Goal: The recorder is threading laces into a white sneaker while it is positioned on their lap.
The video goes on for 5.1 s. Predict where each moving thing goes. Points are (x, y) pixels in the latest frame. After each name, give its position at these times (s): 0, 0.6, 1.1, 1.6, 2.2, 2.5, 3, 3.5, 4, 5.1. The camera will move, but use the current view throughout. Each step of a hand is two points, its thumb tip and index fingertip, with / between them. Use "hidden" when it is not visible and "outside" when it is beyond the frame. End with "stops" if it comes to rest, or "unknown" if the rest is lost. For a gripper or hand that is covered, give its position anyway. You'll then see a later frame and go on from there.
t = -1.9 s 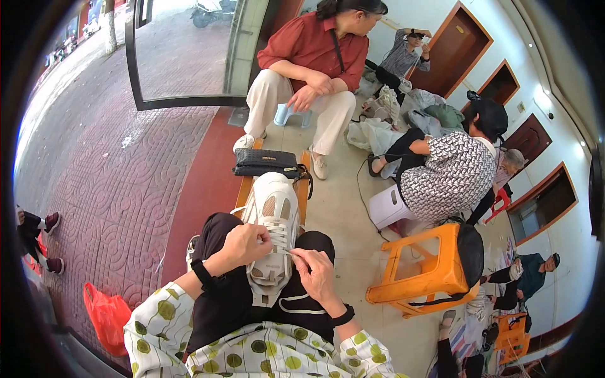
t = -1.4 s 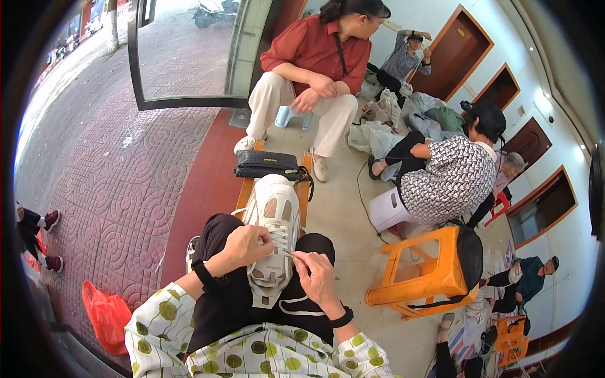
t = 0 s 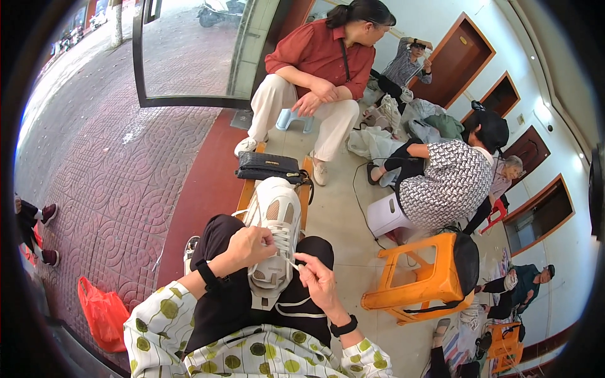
left hand: (273, 249)/(266, 247) (276, 251)/(269, 249) (268, 256)/(263, 245) (260, 267)/(260, 257) (248, 242)/(249, 242) (264, 249)/(256, 240) (266, 255)/(257, 238) (259, 255)/(254, 245) (239, 273)/(237, 275) (237, 270)/(238, 276)
right hand: (301, 269)/(296, 258) (318, 286)/(311, 275) (329, 290)/(321, 282) (306, 271)/(306, 261) (307, 258)/(303, 247) (302, 261)/(303, 250) (298, 262)/(300, 253) (298, 260)/(299, 255) (323, 268)/(314, 264) (314, 271)/(311, 265)

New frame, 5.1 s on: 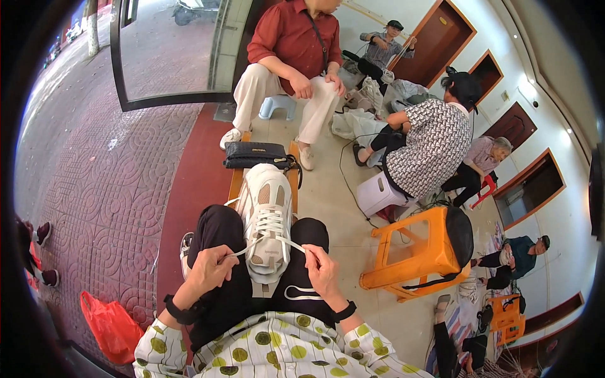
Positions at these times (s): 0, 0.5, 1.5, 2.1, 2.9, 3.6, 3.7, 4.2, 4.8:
white shoelace: (270, 236) (270, 237) (266, 236) (267, 237) (288, 221) (274, 224) (276, 222) (276, 221) (254, 239)
left hand: (233, 259)/(235, 265) (224, 257)/(227, 266) (237, 253)/(237, 246) (182, 264)/(182, 263) (193, 286)/(199, 284) (197, 303)/(197, 303) (193, 310)/(193, 309) (201, 329)/(202, 326) (202, 322)/(203, 319)
right hand: (309, 252)/(306, 246) (314, 251)/(310, 247) (292, 250)/(289, 242) (333, 248)/(330, 241) (333, 275)/(325, 271) (272, 267)/(264, 265) (266, 270)/(258, 268) (244, 279)/(239, 278) (316, 310)/(315, 308)

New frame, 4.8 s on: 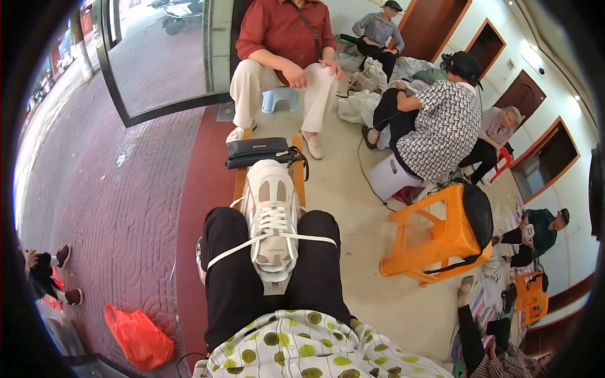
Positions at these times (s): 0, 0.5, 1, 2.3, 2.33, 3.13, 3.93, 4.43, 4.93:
left hand: (226, 320)/(227, 317) (217, 325)/(219, 323) (210, 294)/(213, 295) (257, 222)/(252, 225) (258, 222)/(252, 227) (259, 230)/(249, 231) (263, 235)/(250, 233) (272, 247)/(257, 236) (261, 233)/(255, 224)
right hand: (340, 301)/(339, 300) (343, 288)/(340, 290) (349, 254)/(348, 253) (305, 235)/(309, 233) (306, 236)/(309, 233) (303, 235)/(306, 233) (299, 232)/(305, 230) (293, 242)/(299, 225) (297, 235)/(297, 223)

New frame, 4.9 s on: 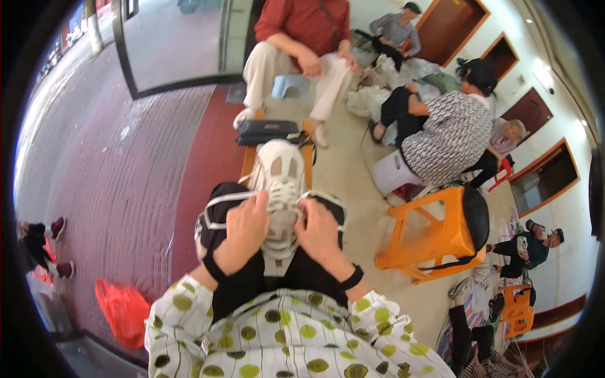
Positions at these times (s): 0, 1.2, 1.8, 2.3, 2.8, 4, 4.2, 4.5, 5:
left hand: (267, 212)/(262, 203) (265, 221)/(272, 210) (263, 227)/(268, 214) (269, 220)/(273, 209) (291, 238)/(294, 226) (294, 224)/(294, 211) (292, 225)/(292, 209) (292, 227)/(293, 211) (293, 215)/(291, 213)

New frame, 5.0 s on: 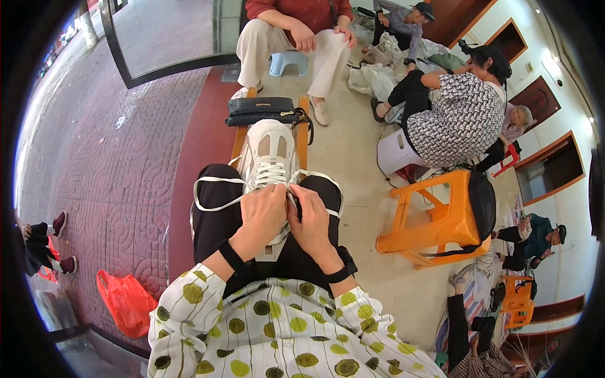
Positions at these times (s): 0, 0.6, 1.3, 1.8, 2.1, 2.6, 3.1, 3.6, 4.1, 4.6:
white shoelace: (271, 179) (270, 177) (269, 187) (273, 188) (270, 193) (281, 188) (282, 193) (277, 196) (277, 192) (285, 193)
left hand: (282, 198)/(280, 195) (284, 194)/(280, 193) (285, 241)/(283, 240) (294, 244)/(295, 242) (283, 246)/(282, 245) (227, 254)/(230, 252) (259, 187)/(258, 182) (246, 199)/(240, 198) (231, 177)/(236, 187) (248, 191)/(245, 192)
right hand: (292, 204)/(293, 185) (293, 206)/(294, 188) (290, 227)/(288, 214) (274, 248)/(272, 235) (301, 248)/(295, 252) (357, 232)/(353, 228) (315, 217)/(310, 212) (315, 217)/(311, 213) (306, 222)/(305, 217) (377, 223)/(374, 216)

